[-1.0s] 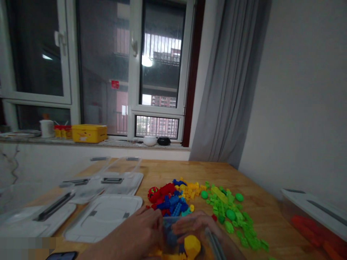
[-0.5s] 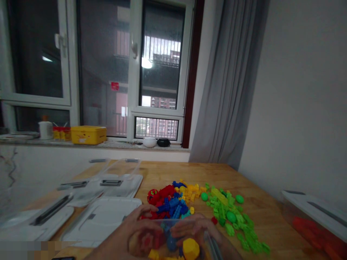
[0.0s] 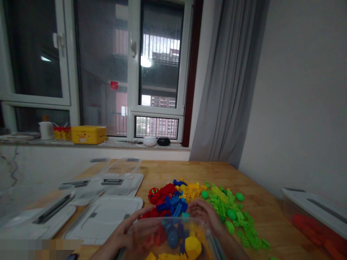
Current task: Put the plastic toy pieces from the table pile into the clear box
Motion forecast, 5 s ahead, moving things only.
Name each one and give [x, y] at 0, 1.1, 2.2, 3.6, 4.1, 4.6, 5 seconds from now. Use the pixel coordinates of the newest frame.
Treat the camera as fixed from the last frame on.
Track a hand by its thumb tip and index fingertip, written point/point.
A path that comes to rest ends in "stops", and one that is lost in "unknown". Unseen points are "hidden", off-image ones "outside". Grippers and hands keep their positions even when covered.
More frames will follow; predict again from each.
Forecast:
left hand: [130, 251]/[153, 211] [137, 240]/[154, 217] [140, 237]/[154, 218] stops

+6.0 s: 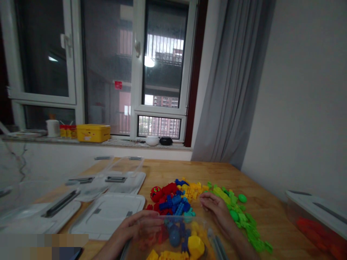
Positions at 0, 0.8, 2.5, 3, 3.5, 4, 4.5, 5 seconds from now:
left hand: [143, 232]/[156, 216] [140, 242]/[156, 220] [144, 237]/[158, 220] [145, 233]/[156, 217] [145, 234]/[156, 218] [143, 236]/[156, 217] [146, 231]/[157, 216] [145, 235]/[156, 217]
right hand: [201, 200]/[199, 199] [201, 224]/[199, 226] [196, 209]/[196, 213] [198, 212]/[196, 213] [197, 213]/[197, 214] [198, 216]/[198, 217] [201, 224]/[200, 224] [201, 228]/[197, 228]

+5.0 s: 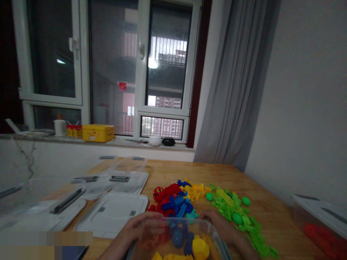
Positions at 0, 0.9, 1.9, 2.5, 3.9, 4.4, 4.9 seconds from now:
small yellow toy block: hidden [203, 212] [202, 220] [200, 230] hidden hidden hidden
right hand: [204, 229]/[200, 229] [205, 217]/[198, 208] [206, 220]/[199, 218] [205, 230]/[197, 226] unknown

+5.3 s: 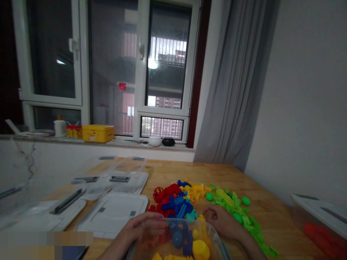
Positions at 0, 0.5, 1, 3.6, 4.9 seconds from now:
long yellow toy brick: [201, 225] [202, 212] [201, 204] hidden hidden
right hand: [209, 220]/[204, 218] [208, 208]/[204, 203] [208, 199]/[204, 199] [199, 223]/[197, 219] [201, 220]/[197, 218]

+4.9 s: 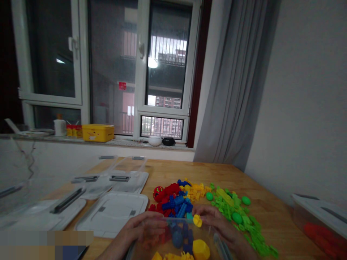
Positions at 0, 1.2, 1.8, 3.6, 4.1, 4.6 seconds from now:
yellow studded toy block: [197, 220] [174, 252] stops
small yellow toy piece: hidden hidden hidden [205, 223] [206, 215] [206, 213]
left hand: [148, 233]/[160, 217] [150, 231]/[160, 217] [149, 237]/[161, 223] [146, 242]/[161, 222] [148, 225]/[158, 215] [146, 226]/[157, 215]
right hand: [202, 220]/[197, 217] [206, 214]/[208, 220] [209, 234]/[214, 234] [206, 229]/[204, 223] [207, 218]/[204, 211] [208, 215]/[204, 212]

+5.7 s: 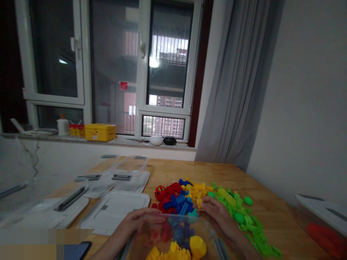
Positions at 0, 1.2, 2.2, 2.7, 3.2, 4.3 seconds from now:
right hand: [204, 204]/[201, 205] [203, 200]/[201, 203] [203, 218]/[201, 212] [203, 209]/[202, 205] [204, 205]/[202, 202] [203, 201]/[201, 202]

